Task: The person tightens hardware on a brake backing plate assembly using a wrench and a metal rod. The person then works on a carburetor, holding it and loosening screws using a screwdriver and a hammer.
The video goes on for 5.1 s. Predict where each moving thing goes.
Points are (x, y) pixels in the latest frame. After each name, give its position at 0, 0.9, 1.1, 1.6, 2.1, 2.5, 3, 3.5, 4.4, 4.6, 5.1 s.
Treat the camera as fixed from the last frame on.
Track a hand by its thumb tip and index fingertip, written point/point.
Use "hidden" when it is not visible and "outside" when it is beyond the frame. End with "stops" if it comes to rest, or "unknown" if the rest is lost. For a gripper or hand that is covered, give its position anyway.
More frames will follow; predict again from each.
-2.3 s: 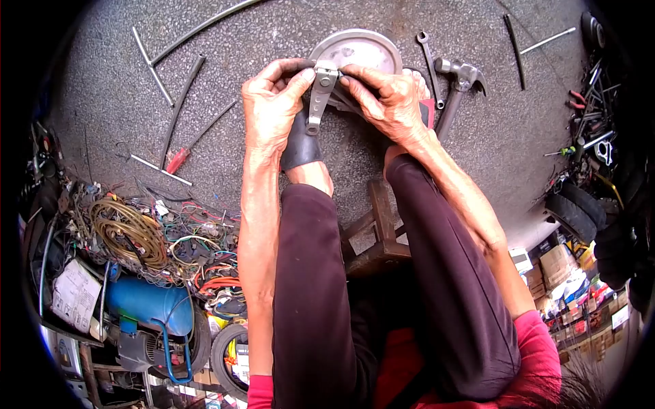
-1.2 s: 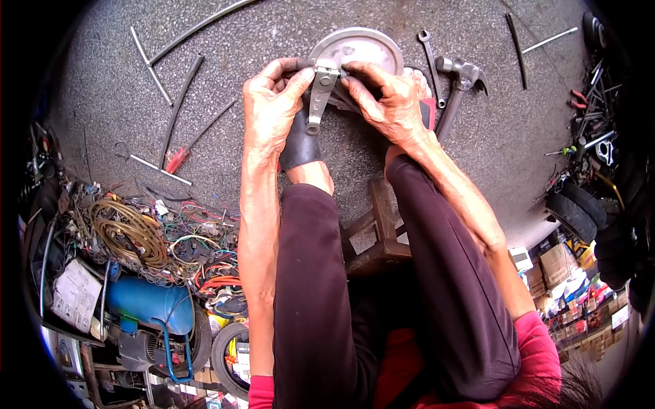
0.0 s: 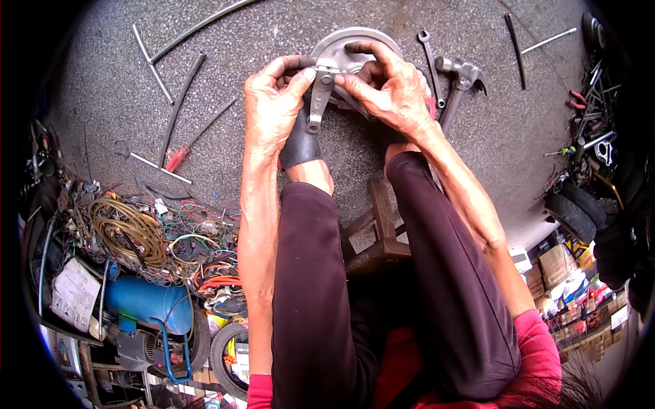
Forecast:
right hand: (344, 78)/(353, 53) (349, 63)/(352, 52) (348, 74)/(349, 62) (347, 63)/(350, 53) (346, 73)/(348, 59) (348, 85)/(351, 68) (346, 82)/(345, 65) (345, 80)/(345, 66) (349, 82)/(348, 66) (342, 80)/(347, 66) (380, 57)/(403, 34)

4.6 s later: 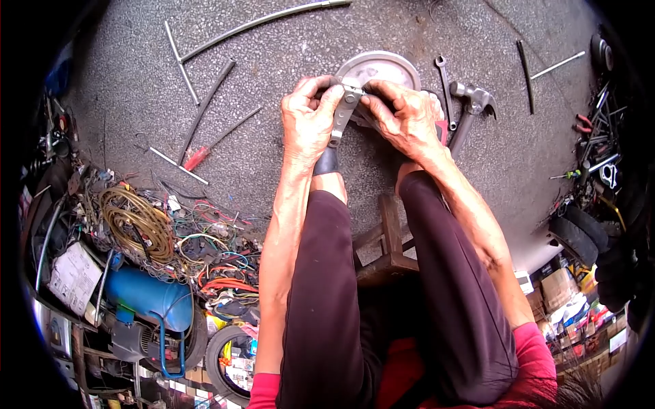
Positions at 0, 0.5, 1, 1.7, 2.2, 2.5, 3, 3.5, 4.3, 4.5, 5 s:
silver combination wrench: (447, 92) (447, 92) (447, 82) (446, 83) (456, 67) (455, 69) (445, 162) (441, 124) (377, 151) (371, 149) (387, 101)
left hand: (344, 91)/(338, 81) (338, 89)/(331, 83) (356, 111)/(338, 85) (356, 116)/(332, 85) (354, 116)/(334, 87) (356, 114)/(337, 85) stops
right hand: (365, 100)/(370, 87) (400, 80)/(422, 60) (450, 91)/(463, 83) (449, 90)/(455, 94) (446, 67)/(457, 65) (463, 60)/(465, 56) (424, 111)/(407, 99) (399, 128)/(402, 108) (369, 148)/(365, 122) (363, 144)/(364, 126) (371, 103)/(369, 100)

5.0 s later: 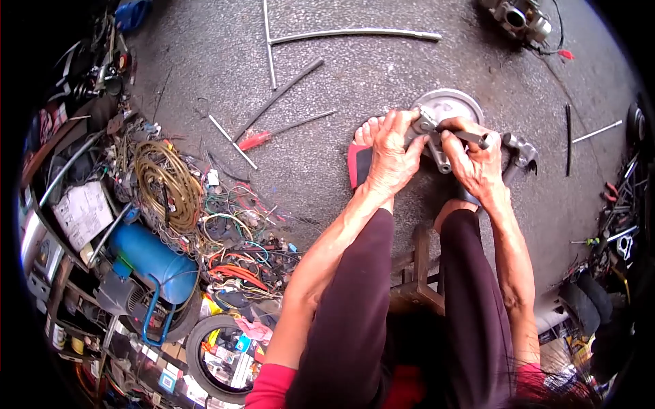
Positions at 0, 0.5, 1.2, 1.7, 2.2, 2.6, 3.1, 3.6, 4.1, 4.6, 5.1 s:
round silver brake backing plate with lever arm: (447, 118) (448, 117) (456, 133) stops
silver combination wrench: (464, 135) (452, 147) (460, 189) (450, 191) (451, 190) (449, 188) (447, 192) stops
steel T-handle socket wrench: (273, 98) (273, 98) (273, 98) (273, 98) (273, 98) (273, 98) (290, 100) (334, 108) (335, 100) (344, 91) (349, 84)
left hand: (425, 138)/(416, 115) (418, 137)/(417, 113) (429, 152)/(429, 132) (431, 151)/(426, 132) (431, 154)/(430, 134) (289, 113)/(281, 98) (278, 122)/(286, 100) (322, 110)/(335, 101) (268, 83)/(250, 88) (279, 81)/(262, 85) (268, 85)/(259, 91)
right hand: (447, 134)/(446, 131) (441, 141)/(441, 133) (450, 183)/(451, 166) (442, 192)/(445, 170) stops

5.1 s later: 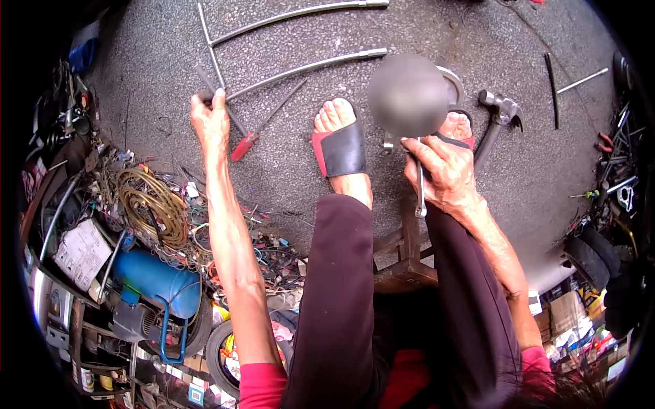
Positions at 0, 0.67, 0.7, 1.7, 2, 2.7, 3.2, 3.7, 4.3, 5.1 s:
silver combination wrench: (419, 167) (430, 160) (430, 160) (419, 163) stops
steel T-handle socket wrench: (302, 69) (282, 115) (282, 115) (293, 108) (295, 109) (293, 108) (297, 111) (301, 112) (291, 108) (297, 108)
left hand: (219, 90)/(211, 98) (192, 109)/(194, 134) (193, 109)/(194, 134) (205, 95)/(205, 121) (209, 97)/(207, 122) (209, 98)/(204, 123) (215, 103)/(212, 126) (220, 108)/(221, 123) (202, 111)/(212, 112) (207, 105)/(216, 107)

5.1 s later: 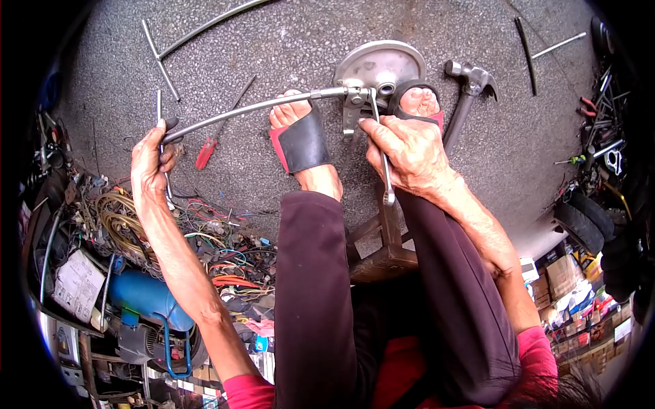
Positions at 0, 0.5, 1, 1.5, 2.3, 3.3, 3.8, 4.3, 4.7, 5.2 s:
silver combination wrench: (382, 146) (381, 142) (384, 143) (425, 76) (404, 106) (414, 62) (417, 65) (401, 85) (413, 64) (404, 70)
steel T-handle socket wrench: (253, 106) (248, 102) (249, 105) (240, 102) (244, 101) (246, 110) (246, 109) (251, 106) (240, 103) (242, 102)
left hand: (162, 121)/(171, 120) (155, 113)/(163, 112) (151, 122)/(154, 118) (109, 143)/(128, 119) (124, 157)/(144, 132) (114, 160)/(125, 135) (139, 152)/(145, 133) (156, 122)/(150, 119) (98, 148)/(115, 159) (124, 143)/(140, 124)
right hand: (373, 146)/(369, 124) (375, 137)/(371, 120) (379, 139)/(370, 122) (394, 81)/(384, 86) (382, 103)/(382, 97) (389, 71)/(381, 79) (388, 75)/(384, 82) (376, 89)/(380, 88) (389, 73)/(382, 79) (381, 76)/(378, 77)

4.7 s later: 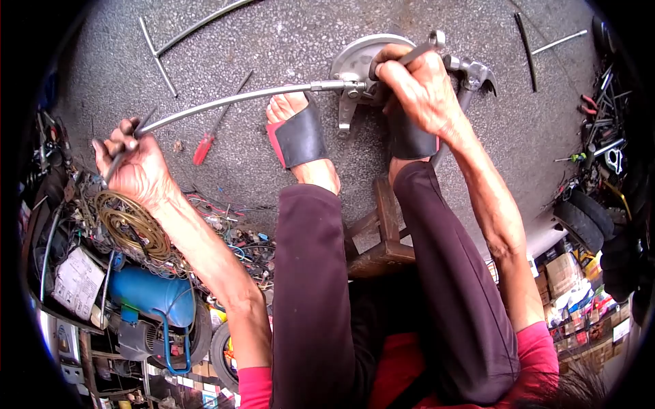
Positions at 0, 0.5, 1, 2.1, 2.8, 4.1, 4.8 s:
silver combination wrench: (409, 57) (401, 64) (403, 46) (403, 53) (393, 55) (388, 142) (379, 141)
left hand: (95, 145)/(112, 155) (121, 139)/(137, 121) (148, 141)/(141, 123) (126, 138)/(140, 115) (120, 132)/(132, 117) (124, 129)/(133, 118) (143, 92)/(140, 113)
right hand: (385, 66)/(378, 73) (377, 70)/(374, 70) (380, 57)/(375, 64) (381, 62)/(377, 67) (372, 64)/(375, 65) (380, 133)/(372, 116) (370, 157)/(376, 131)

